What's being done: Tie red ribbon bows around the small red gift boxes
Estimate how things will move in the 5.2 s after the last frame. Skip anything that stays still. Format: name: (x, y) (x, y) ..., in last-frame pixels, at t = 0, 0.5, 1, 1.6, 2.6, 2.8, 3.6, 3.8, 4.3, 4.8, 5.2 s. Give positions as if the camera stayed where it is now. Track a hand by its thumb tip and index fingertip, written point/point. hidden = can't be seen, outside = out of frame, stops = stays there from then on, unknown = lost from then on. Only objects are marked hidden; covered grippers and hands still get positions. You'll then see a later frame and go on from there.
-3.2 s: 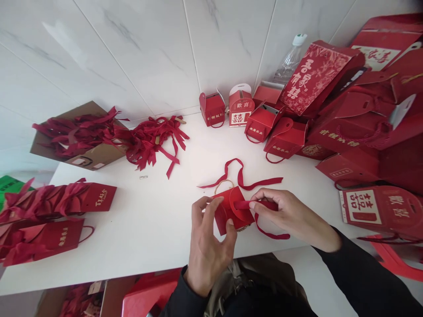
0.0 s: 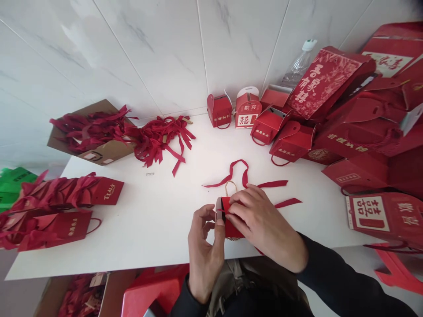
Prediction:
small red gift box with gold chain handles: (233, 218) (232, 218) (234, 218) (253, 217) stops
red satin ribbon: (222, 210) (222, 216) (222, 215) (241, 210) (247, 197) (246, 198) (244, 197) (243, 197) (248, 200) (250, 205) (252, 203)
left hand: (219, 217)/(215, 208) (219, 218)/(214, 208) (218, 212)/(218, 217) (165, 208)/(175, 210) (237, 201)/(240, 204) (237, 199)/(241, 198) (253, 204)/(254, 211) (249, 199)/(250, 216) (252, 200)/(255, 201) (254, 205)/(251, 210) (251, 199)/(255, 199)
right hand: (230, 210)/(232, 217) (239, 218)/(236, 225) (231, 216)/(227, 220) (254, 216)/(254, 189) (259, 191)/(262, 205) (253, 193)/(254, 195) (251, 199)/(244, 199) (256, 199)/(243, 196) (262, 208)/(257, 213) (268, 210)/(268, 217) (265, 204)/(258, 201)

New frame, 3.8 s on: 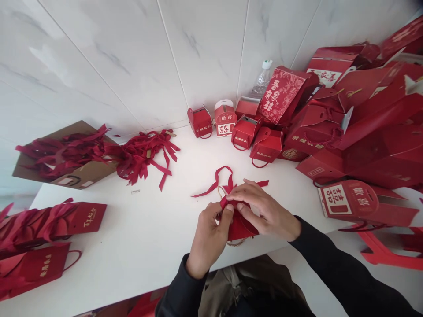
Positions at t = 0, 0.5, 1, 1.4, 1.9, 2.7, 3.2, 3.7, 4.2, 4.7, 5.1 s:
small red gift box with gold chain handles: (239, 223) (239, 223) (239, 223) (239, 223) (239, 223) (239, 223) (241, 226) (239, 229) (239, 228) (243, 225) (246, 229)
red satin ribbon: (227, 203) (232, 206) (235, 210) (236, 207) (236, 205) (235, 208) (234, 211) (232, 211) (237, 214) (242, 221) (242, 216)
left hand: (233, 204)/(236, 221) (235, 205)/(239, 205) (237, 210)/(236, 214) (234, 204)/(239, 204) (234, 208)/(236, 208) (232, 202)/(240, 207) (230, 213)/(237, 209) (230, 212)/(236, 211) (232, 217)/(238, 215) (223, 223)/(234, 227) (243, 223)/(243, 229)
right hand: (238, 203)/(227, 203) (245, 212)/(241, 217) (251, 212)/(251, 219) (248, 207)/(241, 205) (247, 206)/(245, 207) (248, 207)/(246, 212) (242, 202)/(233, 205) (237, 210)/(233, 211) (244, 206)/(243, 212) (260, 207)/(260, 212) (251, 211)/(248, 213)

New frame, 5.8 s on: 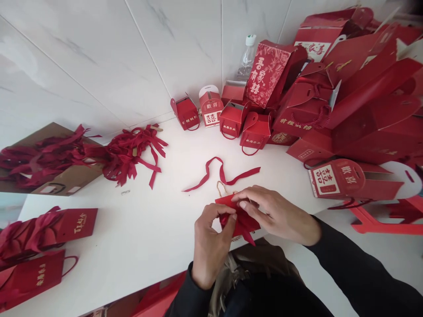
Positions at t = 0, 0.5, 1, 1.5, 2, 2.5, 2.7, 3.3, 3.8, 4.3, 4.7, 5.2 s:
small red gift box with gold chain handles: (237, 217) (234, 217) (235, 208) (235, 208) (233, 211) (233, 211) (233, 212) (236, 212) (236, 214) (232, 217) stops
red satin ribbon: (238, 215) (233, 213) (234, 206) (234, 205) (233, 207) (234, 206) (234, 206) (236, 207) (234, 206) (232, 212) stops
left hand: (231, 214)/(235, 212) (226, 208)/(226, 208) (222, 220)/(222, 222) (219, 216)/(222, 216) (224, 218)/(224, 206) (226, 212)/(228, 210) (226, 211)/(228, 211) (228, 215)/(228, 211) (226, 214)/(229, 214) (222, 220)/(223, 214) (221, 224)/(221, 217) (219, 218)/(223, 217)
right hand: (241, 202)/(234, 205) (233, 202)/(233, 208) (249, 190)/(247, 191) (247, 190)/(247, 194) (242, 224)/(250, 223) (250, 227)/(252, 232) (245, 227)/(240, 227) (244, 205)/(242, 214) (241, 191)/(239, 191) (246, 199)/(245, 189) (243, 212)/(242, 215) (233, 231)/(234, 239)

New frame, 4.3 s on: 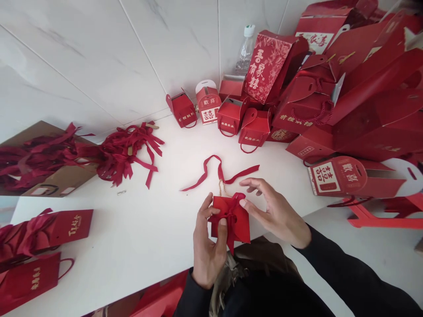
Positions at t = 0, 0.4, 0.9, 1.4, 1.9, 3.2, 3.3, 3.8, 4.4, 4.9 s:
small red gift box with gold chain handles: (231, 218) (231, 219) (230, 219) (237, 220) (238, 218) stops
red satin ribbon: (231, 213) (232, 214) (230, 215) (254, 215) (241, 212) (240, 207) (239, 208) (232, 208) (235, 206) (226, 198)
left hand: (221, 221)/(221, 215) (220, 225)/(220, 218) (218, 219)/(221, 218) (224, 221)/(226, 218) (224, 223)/(221, 210) (228, 208)/(231, 207) (222, 210)/(226, 211) (214, 210)/(215, 209) (209, 205)/(210, 219) (230, 207)/(231, 206)
right hand: (245, 199)/(244, 189) (242, 213)/(241, 216) (232, 232)/(232, 241) (311, 192)/(292, 197) (245, 239)/(240, 241) (252, 208)/(250, 210) (249, 207)/(246, 206) (239, 196)/(241, 199) (238, 197)/(241, 197) (232, 202)/(230, 204)

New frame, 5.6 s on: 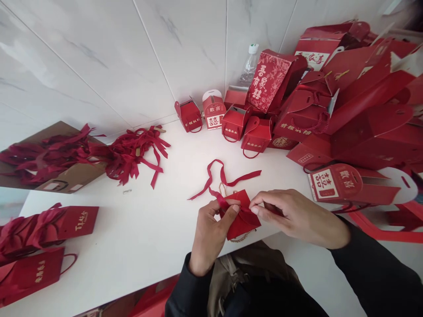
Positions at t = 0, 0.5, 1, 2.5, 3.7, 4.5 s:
red satin ribbon: (238, 211) (239, 210) (230, 201) (240, 208) (240, 208) (237, 201)
left hand: (238, 203)/(240, 202) (239, 205)/(240, 205) (229, 204)/(232, 203) (214, 210)/(225, 211) (219, 201)/(217, 213) (235, 202)/(229, 203)
right hand: (252, 207)/(252, 214) (250, 202)/(250, 209) (238, 201)/(233, 205) (260, 189)/(265, 197) (258, 198)/(252, 201) (240, 198)/(230, 194)

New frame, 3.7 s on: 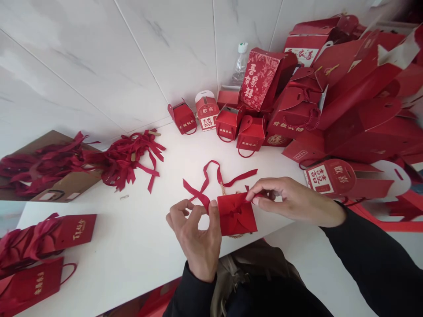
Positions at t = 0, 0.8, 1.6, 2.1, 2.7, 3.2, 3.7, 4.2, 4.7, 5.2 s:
small red gift box with gold chain handles: (237, 214) (237, 214) (237, 214) (240, 216) (237, 221) (241, 215) (243, 219) stops
red satin ribbon: (235, 210) (232, 203) (235, 201) (231, 211) (232, 209) (237, 203) (240, 205) (240, 207) (246, 214) (244, 213)
left hand: (214, 204)/(213, 216) (231, 204)/(224, 205) (235, 196)/(241, 207) (244, 209)/(246, 213) (233, 194)/(240, 197) (235, 196)/(241, 197) (239, 199)/(244, 201) (236, 210)/(242, 201) (238, 217)/(247, 220) (232, 220)/(240, 216)
right hand: (253, 199)/(248, 201) (235, 199)/(225, 196) (242, 200)/(241, 206) (235, 200)/(232, 202) (238, 203)/(235, 204) (242, 205)/(239, 203) (246, 212)/(240, 215) (252, 209)/(238, 197) (244, 202)/(241, 213) (254, 206)/(254, 212)

